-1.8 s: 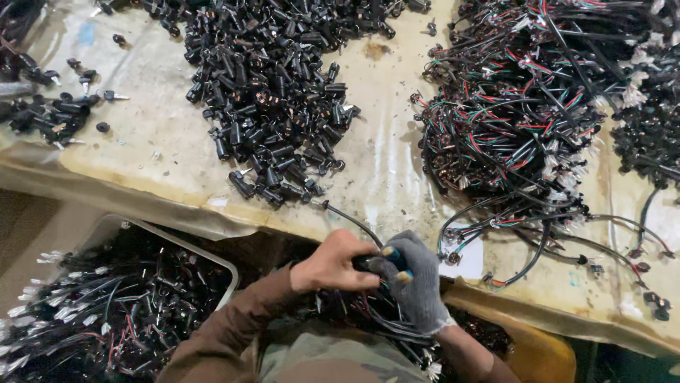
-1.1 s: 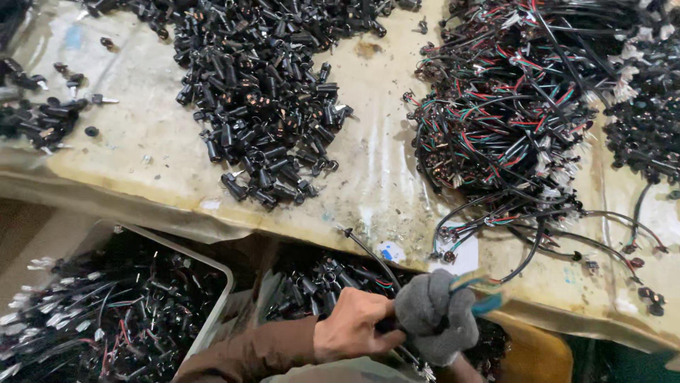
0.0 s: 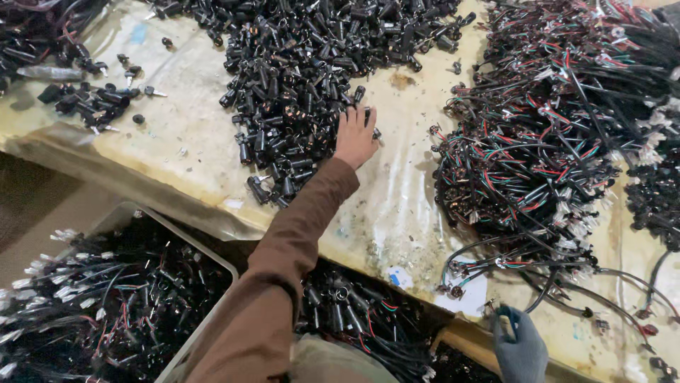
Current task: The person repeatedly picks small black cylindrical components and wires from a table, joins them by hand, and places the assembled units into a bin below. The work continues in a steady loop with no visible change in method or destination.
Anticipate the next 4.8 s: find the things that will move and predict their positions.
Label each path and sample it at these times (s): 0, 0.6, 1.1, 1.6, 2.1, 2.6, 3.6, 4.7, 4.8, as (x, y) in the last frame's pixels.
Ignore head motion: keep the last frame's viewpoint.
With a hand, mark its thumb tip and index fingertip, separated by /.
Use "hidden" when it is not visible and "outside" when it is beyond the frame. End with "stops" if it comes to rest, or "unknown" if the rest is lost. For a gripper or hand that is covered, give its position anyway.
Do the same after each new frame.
blue-handled pliers: (504, 321) (459, 284) (404, 255) (409, 250) (405, 253) (403, 241) (419, 287) (527, 302) (494, 258)
black cylindrical lock: hidden hidden (375, 162) (370, 233) (361, 252) (381, 264) (379, 282) (364, 334) (363, 342)
black wire with connector: (542, 296) (532, 228) (449, 213) (436, 206) (435, 208) (418, 192) (376, 223) (435, 317) (445, 381)
left hand: (379, 140)/(374, 105) (361, 168)/(375, 151) (374, 174)/(377, 160) (369, 221)/(374, 232) (371, 263)/(379, 250) (380, 277)/(406, 265) (386, 303)/(394, 287) (367, 356)/(390, 353) (361, 361)/(391, 353)
right hand: (497, 319)/(506, 311) (437, 272)/(452, 261) (396, 265)/(407, 247) (402, 251)/(406, 237) (397, 261)/(403, 235) (396, 253)/(395, 232) (402, 288)/(404, 275) (497, 275)/(496, 284) (476, 253)/(494, 255)

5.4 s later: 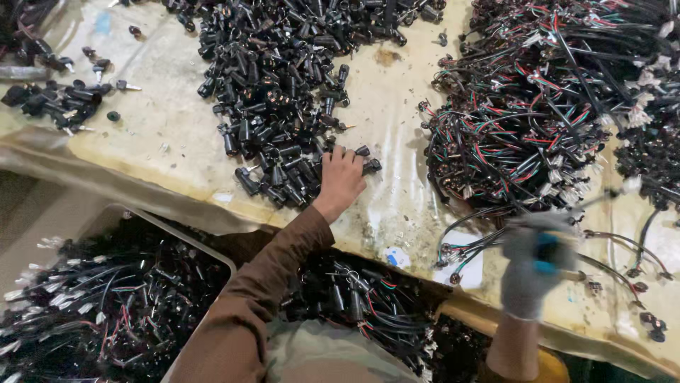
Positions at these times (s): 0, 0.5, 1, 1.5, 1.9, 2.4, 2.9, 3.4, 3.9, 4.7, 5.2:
blue-handled pliers: (547, 255) (401, 232) (484, 271) (416, 269) (484, 298) (474, 182) (493, 177) (425, 214) (414, 208) (571, 213) (409, 268)
black cylindrical lock: (363, 166) (368, 231) (378, 247) (379, 269) (393, 315) (358, 300) hidden hidden hidden hidden hidden
black wire with connector: (590, 202) (459, 190) (467, 194) (376, 224) (419, 245) (397, 323) hidden hidden hidden hidden hidden
black cylindrical lock: hidden hidden hidden (364, 153) (364, 153) (364, 153) (364, 153) (358, 148) (376, 158) (366, 258) (373, 267)
left hand: (362, 178)/(360, 162) (356, 213)/(384, 220) (389, 265)/(396, 256) (389, 283)/(390, 267) (407, 331)/(410, 313) (349, 333)/(378, 318) (365, 274)/(379, 257) (367, 161)/(362, 137) (374, 170)/(377, 150) (379, 266)/(395, 260) (382, 285)/(383, 267)
right hand: (518, 223)/(525, 226) (409, 242)/(406, 223) (430, 250)/(442, 242) (388, 269)/(401, 259) (479, 304)/(450, 312) (447, 178)/(466, 167) (497, 160)/(509, 163) (429, 206)/(433, 203) (421, 218)/(416, 199) (511, 187)/(519, 191) (385, 268)/(395, 258)

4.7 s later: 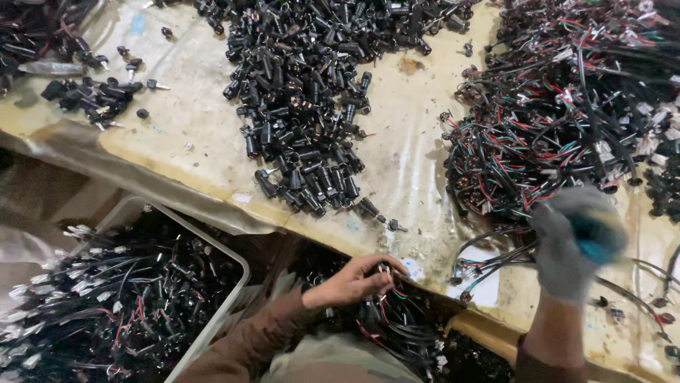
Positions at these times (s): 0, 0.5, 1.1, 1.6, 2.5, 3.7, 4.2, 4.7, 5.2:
blue-handled pliers: (595, 239) (423, 283) (501, 342) (468, 175) (405, 242) (505, 318) (523, 276) (464, 261) (453, 272)
black cylindrical lock: (382, 270) (389, 280) (414, 331) (369, 297) hidden hidden hidden hidden hidden
black wire with connector: hidden (430, 238) (456, 277) (406, 330) hidden hidden hidden hidden hidden
black cylindrical lock: (369, 207) (369, 207) (369, 207) (369, 207) (384, 229) (410, 335) (367, 319) (361, 308) hidden
black wire with connector: hidden hidden hidden (452, 192) (440, 197) (429, 265) (432, 338) (402, 349) hidden
left hand: (392, 278)/(408, 273) (394, 298)/(396, 280) (423, 351)/(429, 329) (350, 347)/(396, 336) (384, 238)/(397, 231) (416, 352)/(422, 330) (362, 345)/(392, 337) (356, 348)/(391, 320) (369, 212)/(356, 194)
right hand: (533, 209)/(541, 213) (399, 281)/(409, 272) (480, 337)/(455, 339) (474, 175)/(483, 174) (402, 258)/(407, 234) (528, 335)/(480, 333) (478, 267)/(489, 262) (454, 276)/(464, 256) (465, 281)/(464, 270)

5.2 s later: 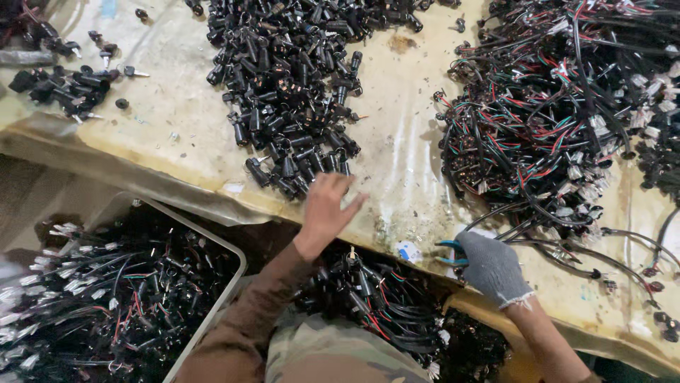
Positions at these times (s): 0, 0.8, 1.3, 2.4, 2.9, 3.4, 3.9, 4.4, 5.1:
blue-handled pliers: (453, 253) (498, 219) (402, 230) (441, 278) (542, 313) (499, 322) (477, 243) (518, 233) (459, 193)
black cylindrical lock: hidden (344, 176) (369, 196) (403, 276) (423, 292) (417, 292) (379, 296) hidden hidden
black wire with connector: hidden hidden (468, 229) (427, 219) (458, 237) (455, 239) (427, 325) hidden hidden
left hand: (367, 196)/(353, 178) (351, 183)/(344, 166) (374, 201)/(370, 189) (415, 297)/(423, 277) (433, 299)/(426, 290) (423, 310)/(426, 289) (373, 342)/(401, 332) (346, 220)/(342, 183) (379, 151)/(379, 121)
right hand: (465, 261)/(464, 251) (484, 234)/(499, 222) (398, 236)/(409, 224) (426, 279)/(431, 262) (519, 320)/(494, 306) (478, 322)/(463, 315) (473, 244)/(488, 238) (497, 226)/(516, 220) (470, 200)/(473, 196)

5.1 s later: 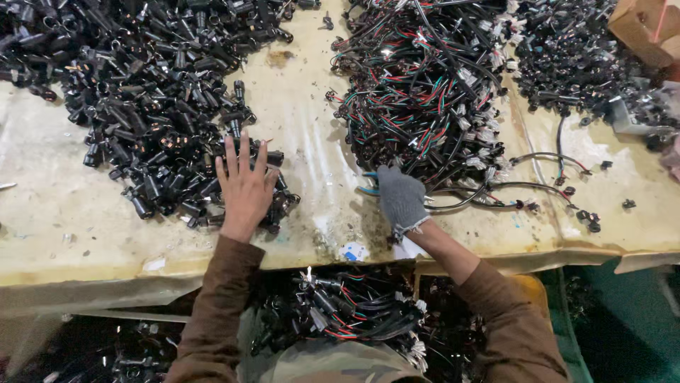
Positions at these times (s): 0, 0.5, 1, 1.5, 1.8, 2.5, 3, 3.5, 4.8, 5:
blue-handled pliers: (371, 183) (376, 180) (449, 123) (390, 151) (431, 133) (334, 210) (411, 193) (317, 236) (406, 285) (409, 303)
black cylindrical lock: hidden hidden (241, 155) (269, 220) (259, 230) (296, 231) (289, 215) (278, 250) (351, 327) (344, 334)
black wire with connector: hidden hidden hidden hidden hidden hidden (344, 175) (332, 178) (323, 282) (320, 286)
left hand: (280, 174)/(267, 146) (292, 186)/(285, 170) (245, 148)/(247, 145) (252, 211)/(266, 215) (250, 222)/(255, 224) (315, 231)/(308, 215) (303, 211)/(289, 199) (271, 243)/(289, 244) (362, 337)/(348, 320) (363, 342)/(353, 325)
right hand: (383, 186)/(384, 181) (379, 193)/(384, 173) (424, 129)/(423, 124) (376, 160)/(381, 151) (410, 123)/(404, 126) (317, 222)/(317, 214) (384, 185)/(381, 185) (323, 241)/(312, 223) (423, 301)/(396, 308) (399, 312)/(385, 322)

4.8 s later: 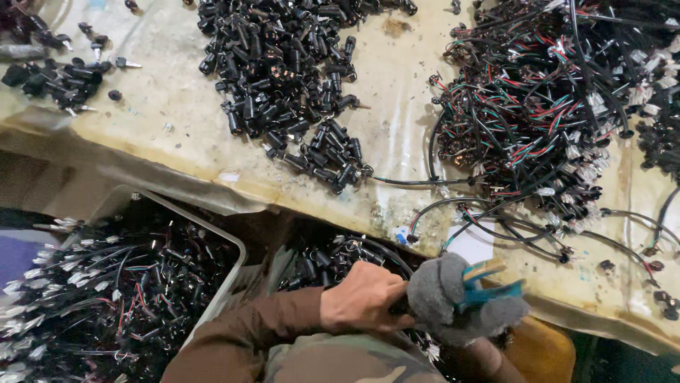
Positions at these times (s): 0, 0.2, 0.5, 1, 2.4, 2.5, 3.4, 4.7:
blue-handled pliers: (486, 285) (483, 304) (462, 207) (404, 168) (406, 216) (430, 220) (489, 287) (410, 201)
black cylindrical lock: (399, 305) (393, 309) (359, 271) (372, 289) hidden hidden hidden hidden
black wire with connector: (391, 253) (388, 256) (376, 243) (432, 303) hidden hidden hidden hidden
black cylindrical lock: hidden hidden hidden hidden (383, 190) (380, 198) (396, 298) hidden
black wire with connector: (409, 182) (409, 182) (409, 182) (446, 183) (460, 181) (464, 182) (409, 229) hidden
black wire with connector: hidden hidden hidden hidden hidden hidden (461, 201) (477, 193)
left hand: (407, 319)/(399, 298) (409, 323)/(404, 304) (381, 277)/(380, 263) (358, 324)/(386, 310) (388, 203)/(391, 184) (385, 213)/(392, 192) (406, 305)/(399, 297) (369, 154)/(375, 147)
right hand: (503, 306)/(464, 303) (473, 308)/(447, 312) (417, 203)/(427, 212) (389, 171)/(399, 170) (396, 220)/(407, 207) (408, 220)/(420, 210) (470, 280)/(454, 286) (402, 207)/(417, 204)

